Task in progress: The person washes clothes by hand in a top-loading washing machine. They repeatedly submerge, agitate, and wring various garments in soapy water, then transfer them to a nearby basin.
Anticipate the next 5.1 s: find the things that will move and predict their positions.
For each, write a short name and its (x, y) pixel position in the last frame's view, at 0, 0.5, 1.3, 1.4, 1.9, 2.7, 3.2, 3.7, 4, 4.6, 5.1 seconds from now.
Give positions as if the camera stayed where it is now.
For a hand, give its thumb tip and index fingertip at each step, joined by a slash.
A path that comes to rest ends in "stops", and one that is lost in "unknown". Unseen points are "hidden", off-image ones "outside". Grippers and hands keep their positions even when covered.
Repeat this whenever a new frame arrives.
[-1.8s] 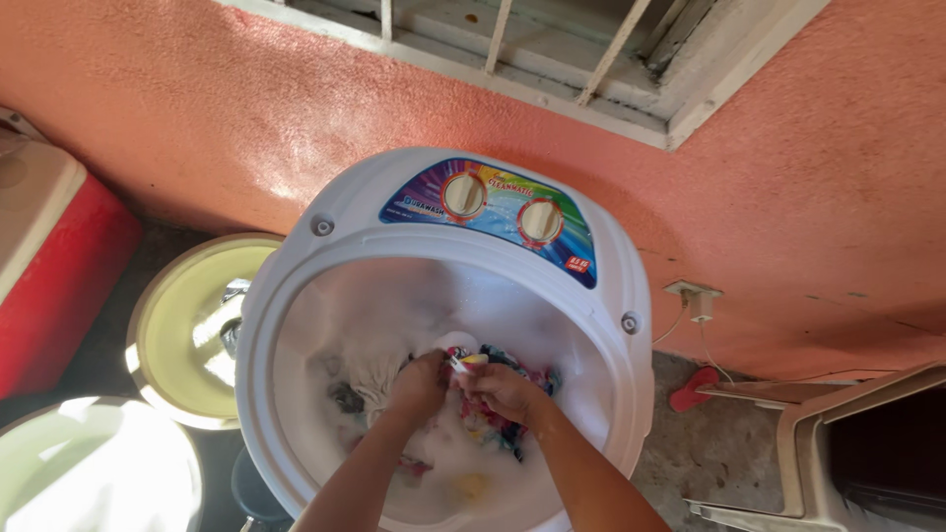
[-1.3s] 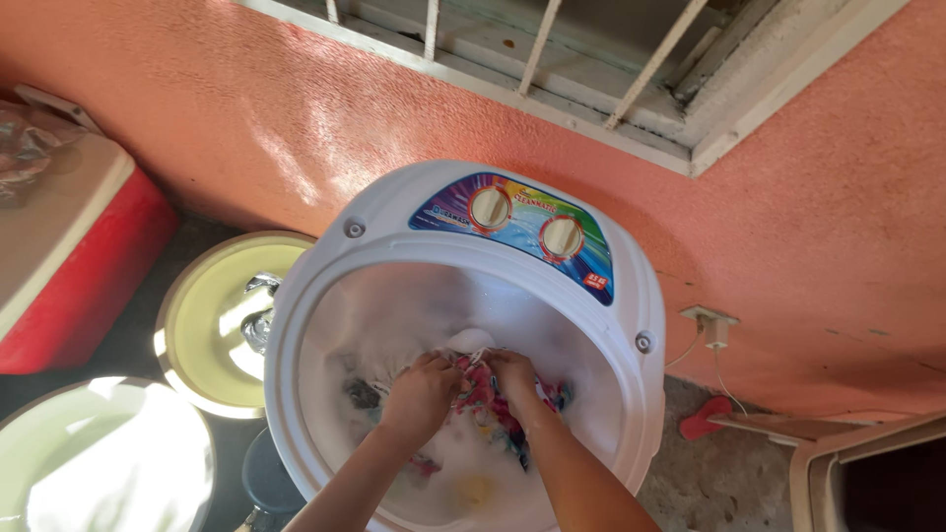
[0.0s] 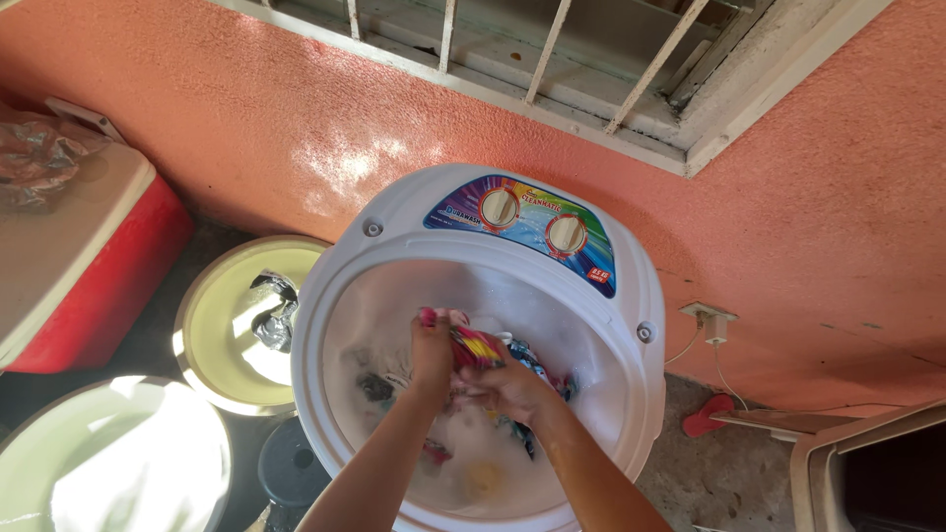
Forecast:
red-pink patterned garment: (470, 346) (475, 336) (472, 340) (463, 332) (264, 258) (279, 299) stops
blue and pink multicolored garment: (532, 375) (532, 375) (532, 375) (532, 375) (515, 384) (497, 393) (499, 406) (493, 429) (512, 382) (507, 341) (507, 341)
left hand: (442, 308)/(443, 311) (460, 302)/(477, 321) (464, 307)/(481, 320) (441, 300)/(454, 304) (201, 243)/(221, 252) (456, 359)/(460, 347) (464, 402)/(477, 356) (450, 440)/(481, 382) (439, 392)/(449, 383) (437, 365)/(445, 345) (432, 386)/(432, 375)
right hand: (470, 366)/(470, 342) (478, 309)/(473, 316) (472, 316)/(484, 322) (462, 301)/(472, 297) (269, 212)/(281, 193) (491, 367)/(498, 352) (472, 400)/(485, 381) (468, 400)/(468, 376) (544, 367)/(548, 346) (458, 392)/(458, 367) (458, 374)/(477, 351)

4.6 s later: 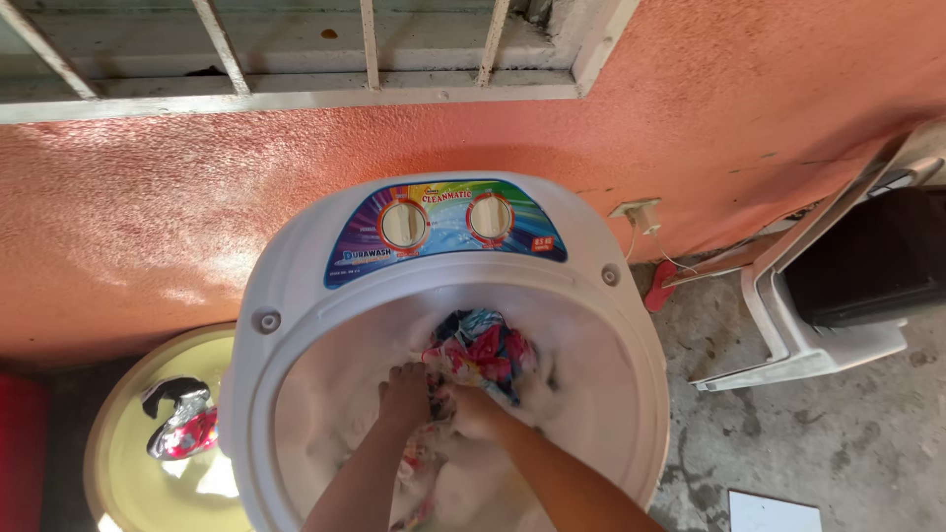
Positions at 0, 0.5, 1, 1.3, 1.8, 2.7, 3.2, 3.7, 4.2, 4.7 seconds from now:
blue and pink multicolored garment: (480, 349) (480, 349) (480, 349) (480, 349) (480, 349) (480, 349) (489, 343) (479, 346) (476, 351) (500, 355)
left hand: (421, 397)/(417, 372) (426, 417)/(419, 405) (428, 377)/(406, 384) (423, 376)/(408, 376) (420, 404)/(430, 385) (440, 388)/(432, 371) (422, 338)/(424, 343) (416, 352)/(404, 348) (421, 373)/(418, 371) (456, 343)/(465, 335)
right hand: (457, 410)/(443, 386) (447, 393)/(452, 358) (451, 424)/(446, 419) (451, 377)/(433, 355) (454, 400)/(451, 388) (454, 388)/(462, 379) (459, 365)/(464, 357) (456, 369)/(457, 357) (484, 321)/(484, 325) (473, 357)/(465, 346)

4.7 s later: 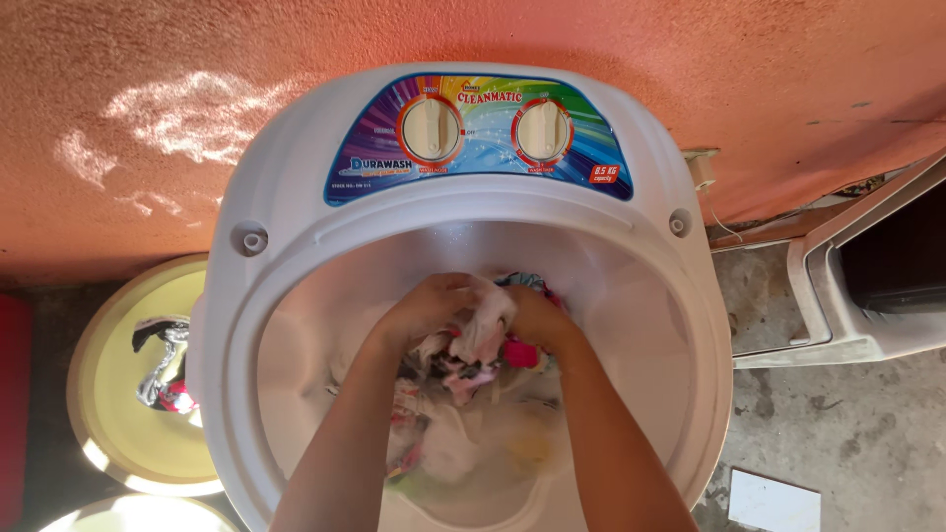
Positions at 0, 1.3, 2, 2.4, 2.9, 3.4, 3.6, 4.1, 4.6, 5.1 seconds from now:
blue and pink multicolored garment: (526, 321) (564, 340) stops
pale lavender-white garment: (482, 322) (459, 256) (535, 276) (463, 308) (475, 357) (481, 354) (480, 364) (494, 400) (560, 336) (489, 365)
left hand: (473, 303)/(483, 294) (486, 252)/(480, 252) (475, 306)/(479, 297) (465, 297)/(477, 307) (465, 349)/(472, 333) (483, 335)/(499, 330) (384, 307)/(475, 323) (518, 369)/(476, 348) (557, 310)/(550, 299) (434, 421)/(431, 423)
right hand: (490, 321)/(482, 306) (525, 307)/(534, 259) (474, 291)/(494, 279) (414, 351)/(443, 345) (467, 325)/(473, 322) (497, 384)/(485, 325) (542, 330)/(562, 301) (494, 344)/(512, 341) (606, 393)/(620, 265) (552, 367)/(521, 322)

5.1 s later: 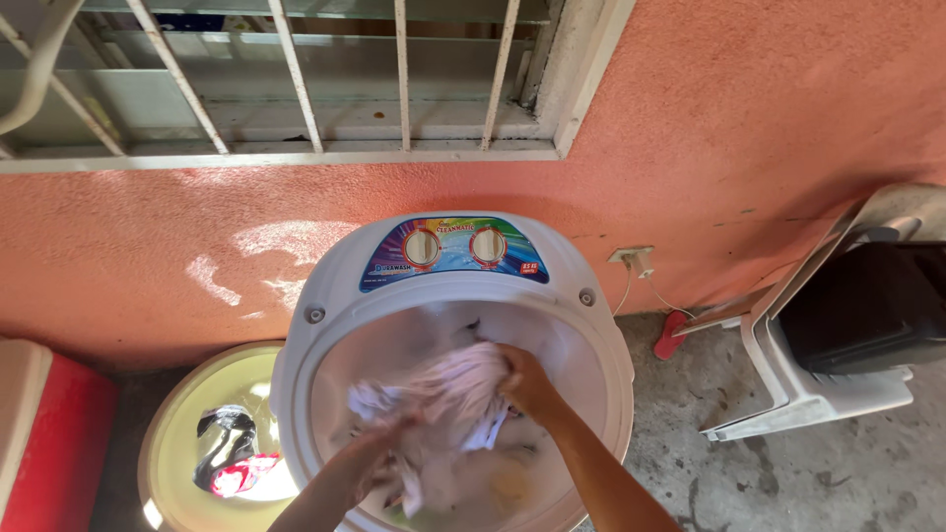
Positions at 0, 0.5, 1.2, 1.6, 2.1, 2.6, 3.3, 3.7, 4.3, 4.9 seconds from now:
pale lavender-white garment: (455, 387) (479, 379) (494, 418) (477, 407) (507, 421) (508, 433) (458, 414) (429, 397) (421, 396) (392, 425)
left hand: (417, 416)/(420, 430) (483, 374)/(479, 343) (433, 403)/(457, 365) (449, 437)/(449, 422) (468, 452)/(483, 411) (456, 383)/(466, 375) (432, 420)/(411, 350) (448, 417)/(331, 352) (464, 427)/(460, 411) (470, 370)/(453, 373)
right hand: (497, 388)/(478, 360) (496, 424)/(482, 370) (495, 426)/(462, 423) (503, 421)/(484, 395) (497, 416)/(479, 390) (473, 420)/(460, 414) (437, 407)/(431, 378) (417, 399)/(415, 362) (416, 392)/(416, 348) (462, 384)/(437, 385)

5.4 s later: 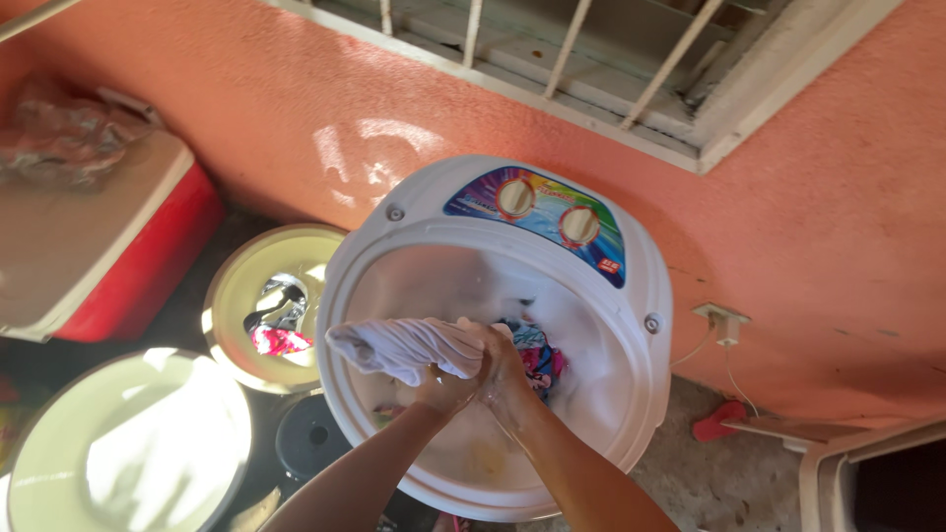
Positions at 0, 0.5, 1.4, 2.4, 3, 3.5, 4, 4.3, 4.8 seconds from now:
pale lavender-white garment: (411, 349) (385, 327) (287, 281) stops
white garment: hidden hidden hidden (432, 349) (457, 335) (486, 362) (491, 341) (497, 359) (488, 354)
dark maroon garment: hidden hidden hidden hidden (488, 327) (552, 365) (550, 310) (555, 303) (512, 290)
left hand: (472, 373)/(473, 349) (439, 344)/(428, 333) (263, 208)/(270, 193) (413, 311)/(409, 296) (441, 311)/(440, 313) (454, 358)/(452, 366) (533, 361)/(528, 314) (493, 320)/(501, 296) (495, 305)/(479, 270)
right hand: (480, 324)/(463, 328) (441, 311)/(420, 314) (278, 207)/(274, 196) (417, 340)/(419, 315) (478, 354)/(475, 335) (538, 376)/(544, 356) (537, 313)/(528, 294) (592, 307)/(592, 281) (517, 314)/(519, 299)

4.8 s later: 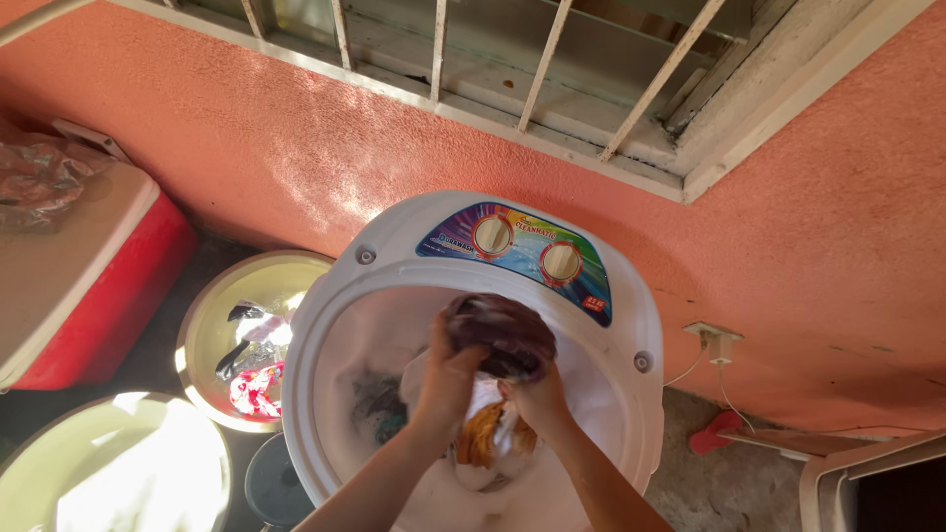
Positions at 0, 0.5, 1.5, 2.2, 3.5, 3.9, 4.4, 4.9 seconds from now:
white garment: (476, 406) (466, 388) (471, 381) (448, 382) (434, 389) (444, 390) (456, 403) (427, 385)
dark maroon garment: (500, 334) (553, 334) hidden (466, 350) (487, 415) (481, 395) (490, 381) (473, 411)
mustard orange garment: (488, 433) (496, 435) (500, 464) stops
left hand: (481, 353)/(464, 313) (474, 392)/(477, 363) (472, 360)/(482, 353) (436, 316)/(434, 319) (421, 343)/(425, 349) (447, 358)/(437, 334) (462, 358)/(459, 368) (419, 365)/(395, 356)
right hand: (507, 359)/(508, 343) (541, 353)/(555, 309) (477, 413)/(488, 378) (458, 406)/(484, 377) (486, 423)/(501, 398) (468, 384)/(469, 384) (481, 398)/(495, 384) (491, 453)/(503, 441)

